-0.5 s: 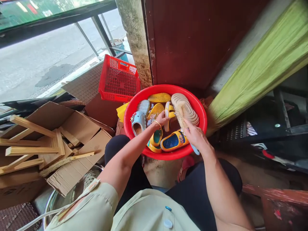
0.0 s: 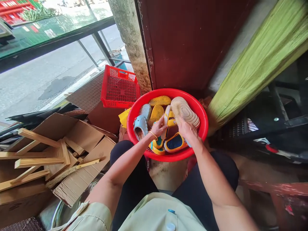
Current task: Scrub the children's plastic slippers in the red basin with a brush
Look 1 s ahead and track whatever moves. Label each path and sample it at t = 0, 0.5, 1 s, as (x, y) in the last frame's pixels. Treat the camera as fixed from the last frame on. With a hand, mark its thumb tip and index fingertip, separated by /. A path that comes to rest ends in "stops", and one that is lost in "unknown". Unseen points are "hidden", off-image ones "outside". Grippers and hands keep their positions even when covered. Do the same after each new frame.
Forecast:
scrub brush with light blue handle: (183, 125) (180, 140) (180, 147)
yellow slipper with blue insole: (169, 116) (164, 117) (159, 119)
right hand: (181, 124)/(179, 117) (175, 136)/(171, 131) (179, 148)/(175, 138)

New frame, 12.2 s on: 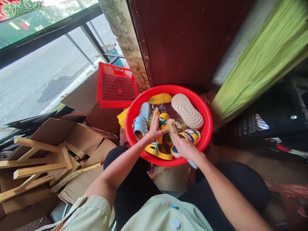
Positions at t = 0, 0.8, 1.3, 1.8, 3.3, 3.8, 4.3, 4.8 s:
scrub brush with light blue handle: (180, 143) (170, 135) (172, 134) (176, 147) (177, 145) (179, 143) (177, 148) (196, 138)
left hand: (166, 132)/(162, 116) (157, 117)/(162, 119) unknown
right hand: (177, 142)/(173, 133) (171, 140)/(164, 129) (172, 140)/(168, 129) (172, 145)/(167, 136) (166, 137)/(162, 132) (172, 144)/(166, 136) (171, 147)/(165, 139) (191, 136)/(187, 126)

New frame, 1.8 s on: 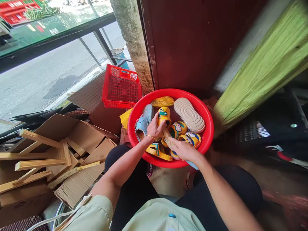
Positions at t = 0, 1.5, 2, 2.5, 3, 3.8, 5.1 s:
scrub brush with light blue handle: (177, 149) (178, 147) (180, 145) (178, 150) (197, 142) (188, 139) (187, 128)
yellow clog with dark green charm: (164, 121) (162, 122) (164, 118) (162, 118) (164, 122) (166, 127) (166, 127)
light blue cartoon clog: (149, 112) (149, 112) (149, 112) (149, 112) (149, 112) (149, 111) (160, 106)
left hand: (165, 121)/(159, 113) (161, 113)/(162, 110) (160, 109)/(158, 104) (156, 108)/(157, 104) (166, 121)/(166, 116) (158, 115)/(155, 111) (156, 107)/(156, 103)
right hand: (173, 146)/(168, 138) (167, 139)/(163, 133) (173, 146)/(168, 137) (172, 148)/(166, 140) (192, 139)/(189, 130) (185, 139)/(182, 133) (183, 130)/(183, 119)

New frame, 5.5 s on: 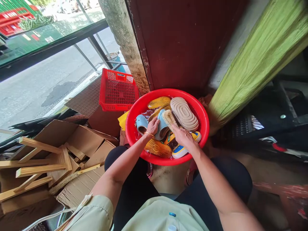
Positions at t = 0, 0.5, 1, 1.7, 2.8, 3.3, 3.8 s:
scrub brush with light blue handle: (176, 130) (176, 135) (173, 142) (188, 145) (180, 137) (186, 128) (179, 127)
light blue cartoon clog: (142, 125) (142, 125) (142, 125) (142, 125) (136, 123) (141, 117) (154, 122)
left hand: (160, 119)/(162, 116) (165, 123)/(159, 117) (166, 122)/(160, 118) unknown
right hand: (176, 133)/(172, 125) (172, 134)/(171, 128) (168, 136)/(165, 134) (179, 143)/(175, 139) (175, 136)/(172, 131) (182, 126)/(180, 117) (175, 128)/(174, 120)

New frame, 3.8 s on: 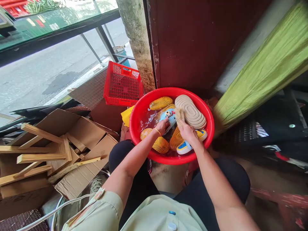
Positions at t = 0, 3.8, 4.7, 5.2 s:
scrub brush with light blue handle: (184, 127) (199, 141) (184, 131) (178, 133)
light blue cartoon clog: (168, 119) (170, 122) (159, 122) (160, 116)
left hand: (169, 116)/(171, 119) (168, 133)/(167, 124) (158, 118)/(148, 112) (159, 105)/(162, 112)
right hand: (180, 128)/(179, 120) (189, 137)/(185, 128) (188, 136)/(180, 132) (175, 131)/(173, 124)

